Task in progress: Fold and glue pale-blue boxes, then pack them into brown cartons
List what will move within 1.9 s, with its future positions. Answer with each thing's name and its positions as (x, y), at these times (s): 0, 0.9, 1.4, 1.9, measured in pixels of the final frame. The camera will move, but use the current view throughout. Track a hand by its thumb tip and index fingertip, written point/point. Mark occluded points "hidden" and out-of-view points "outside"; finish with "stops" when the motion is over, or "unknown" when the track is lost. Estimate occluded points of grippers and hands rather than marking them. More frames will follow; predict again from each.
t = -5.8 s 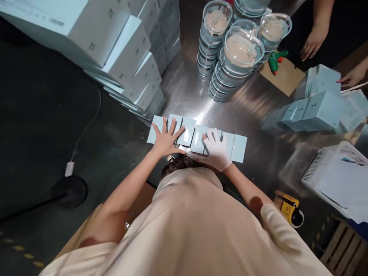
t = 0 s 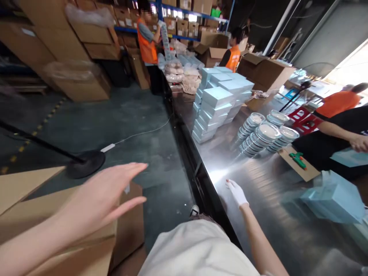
stack of seven pale-blue boxes: (212, 115) (213, 110) (224, 147) (226, 143)
left hand: (150, 190)/(156, 163) (204, 143)/(194, 136) (196, 145)/(205, 137) (213, 175)/(225, 163)
right hand: (226, 181)/(223, 181) (213, 99)/(223, 98) unknown

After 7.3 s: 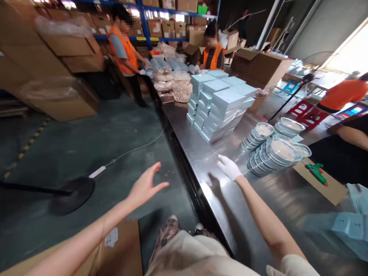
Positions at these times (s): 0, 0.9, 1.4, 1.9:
stack of seven pale-blue boxes: (221, 115) (223, 111) (225, 156) (223, 165)
left hand: (154, 186)/(149, 165) (213, 146)/(205, 141) (195, 156)/(201, 145) (219, 194)/(232, 180)
right hand: (219, 165)/(217, 159) (224, 101)/(231, 100) (258, 186)/(257, 193) (249, 196)/(249, 198)

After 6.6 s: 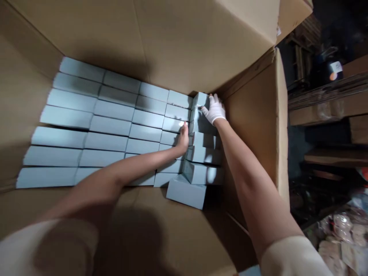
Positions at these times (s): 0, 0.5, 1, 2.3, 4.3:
left hand: (186, 126)/(187, 124) (184, 174)/(182, 185) (187, 163)/(186, 165) (171, 171)/(180, 160) (203, 171)/(209, 155)

